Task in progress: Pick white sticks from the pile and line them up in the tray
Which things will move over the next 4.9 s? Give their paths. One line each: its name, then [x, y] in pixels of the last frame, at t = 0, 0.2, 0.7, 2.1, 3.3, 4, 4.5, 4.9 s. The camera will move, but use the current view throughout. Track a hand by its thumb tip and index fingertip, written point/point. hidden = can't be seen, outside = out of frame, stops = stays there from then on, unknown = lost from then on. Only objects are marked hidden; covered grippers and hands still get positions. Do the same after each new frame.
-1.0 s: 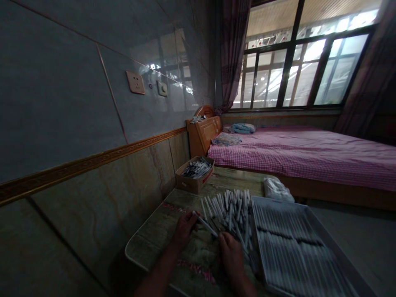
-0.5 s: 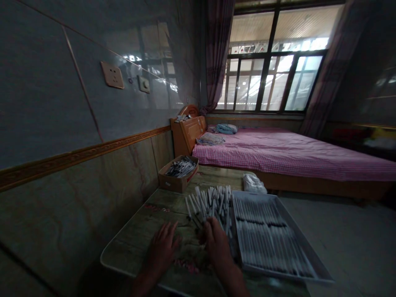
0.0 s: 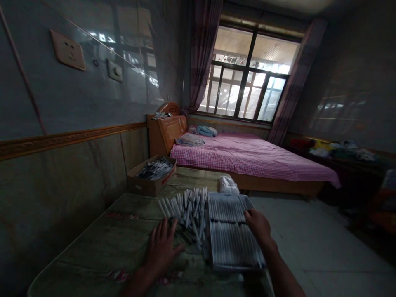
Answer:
white pen-like stick: hidden hidden hidden hidden hidden hidden [180, 236] [175, 226]
left hand: [179, 243]/[175, 221] [179, 237]/[176, 219] [170, 230]/[171, 216] [163, 223]/[167, 225] [161, 230]/[168, 223] [162, 230]/[170, 225] [169, 235]/[178, 228] [169, 239]/[176, 226]
right hand: [246, 211]/[246, 216] [248, 212]/[249, 218] [238, 211]/[238, 214] [192, 243]/[187, 242] [192, 242]/[188, 241] [195, 241]/[191, 244] [187, 241]/[186, 244] [180, 234]/[178, 226]

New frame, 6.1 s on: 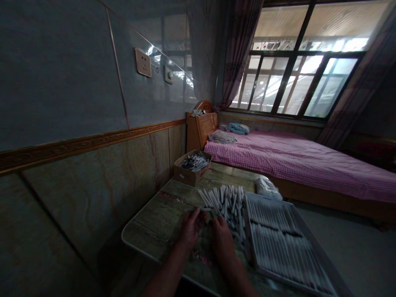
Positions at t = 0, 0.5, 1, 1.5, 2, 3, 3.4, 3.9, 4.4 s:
white pen-like stick: [207, 210] [214, 215] [215, 216] [215, 218] [214, 218] [209, 217] stops
left hand: [201, 208]/[198, 210] [208, 214]/[205, 213] [210, 215]/[206, 214] [210, 215]/[206, 214] [209, 214]/[206, 214] [212, 216]/[207, 216] [211, 215]/[207, 216] [212, 215]/[207, 215] [216, 218]/[213, 218]
right hand: [216, 229]/[208, 227] [225, 221]/[223, 220] [224, 221]/[223, 220] [224, 222]/[222, 221] [224, 222]/[221, 220] [225, 222]/[220, 231] stops

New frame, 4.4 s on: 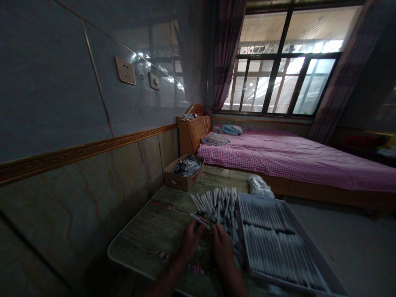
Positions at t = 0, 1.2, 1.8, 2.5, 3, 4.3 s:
white pen-like stick: [200, 222] [218, 213] [205, 219] [200, 224] [198, 225] [191, 227]
right hand: [214, 226]/[212, 236] [227, 221]/[221, 229] [218, 223]/[214, 226] [214, 226]/[211, 229] [213, 228]/[210, 229] [204, 233]/[198, 233]

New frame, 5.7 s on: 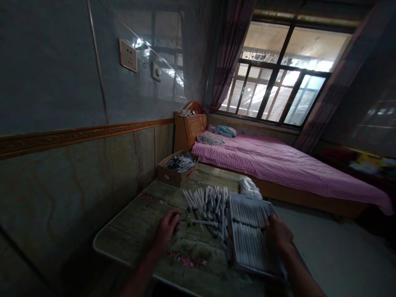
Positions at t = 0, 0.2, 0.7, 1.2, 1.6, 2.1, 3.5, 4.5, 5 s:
white pen-like stick: [204, 223] [204, 223] [201, 222] [185, 220] [199, 223] [199, 223] [199, 223] [194, 223] [194, 224]
left hand: [180, 216]/[180, 215] [181, 216]/[181, 216] [183, 220]/[184, 220] [187, 221]/[189, 220] [179, 215]/[182, 214] [182, 226]/[189, 221] [184, 224]/[190, 221] [185, 228]/[190, 222] [185, 230]/[191, 224]
right hand: [270, 219]/[269, 223] [260, 213]/[259, 217] [215, 222]/[213, 223] [195, 234]/[193, 234] [216, 226]/[215, 226] [222, 225]/[219, 228] [208, 215]/[202, 212] [203, 225]/[201, 222] [202, 226]/[199, 224]

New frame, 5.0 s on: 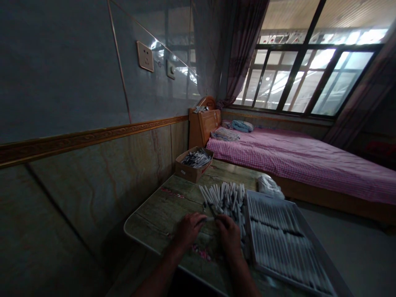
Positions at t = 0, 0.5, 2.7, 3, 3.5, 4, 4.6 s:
white pen-like stick: [210, 219] [210, 221] [213, 224] [213, 224] [214, 225] [223, 210] [224, 211]
left hand: [202, 224]/[208, 219] [201, 225]/[208, 220] [205, 226]/[211, 226] [205, 226]/[211, 226] [203, 228]/[210, 227] [198, 214]/[196, 201] [211, 224]/[219, 222]
right hand: [219, 221]/[215, 219] [219, 222]/[215, 220] [218, 224]/[215, 229] [218, 225]/[213, 232] [219, 225]/[214, 233] [234, 219]/[226, 221] [235, 221]/[226, 222]

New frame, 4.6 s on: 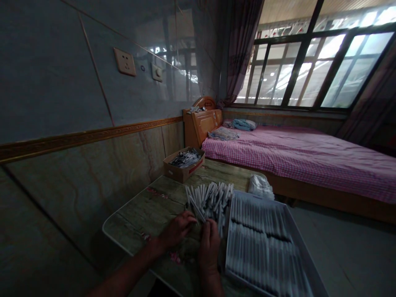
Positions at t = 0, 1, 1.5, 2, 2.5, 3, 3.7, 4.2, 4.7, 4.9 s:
white pen-like stick: [199, 212] [192, 212] [190, 213] [183, 217] [183, 217] [183, 216] [183, 215] [182, 216] [179, 217] [179, 218]
left hand: [189, 226]/[198, 224] [201, 206]/[204, 209] [175, 209]/[177, 206] [172, 213]/[173, 209] [173, 214]/[174, 210] [172, 211]/[173, 210] [170, 212]/[176, 207] [163, 205]/[163, 205] [165, 208]/[167, 207] [165, 209]/[168, 209]
right hand: [209, 223]/[202, 224] [203, 224]/[197, 225] [201, 224]/[197, 221] [196, 226]/[194, 223] [196, 226]/[194, 224] [197, 226]/[195, 222] [195, 225]/[194, 222] [195, 225]/[192, 223] stops

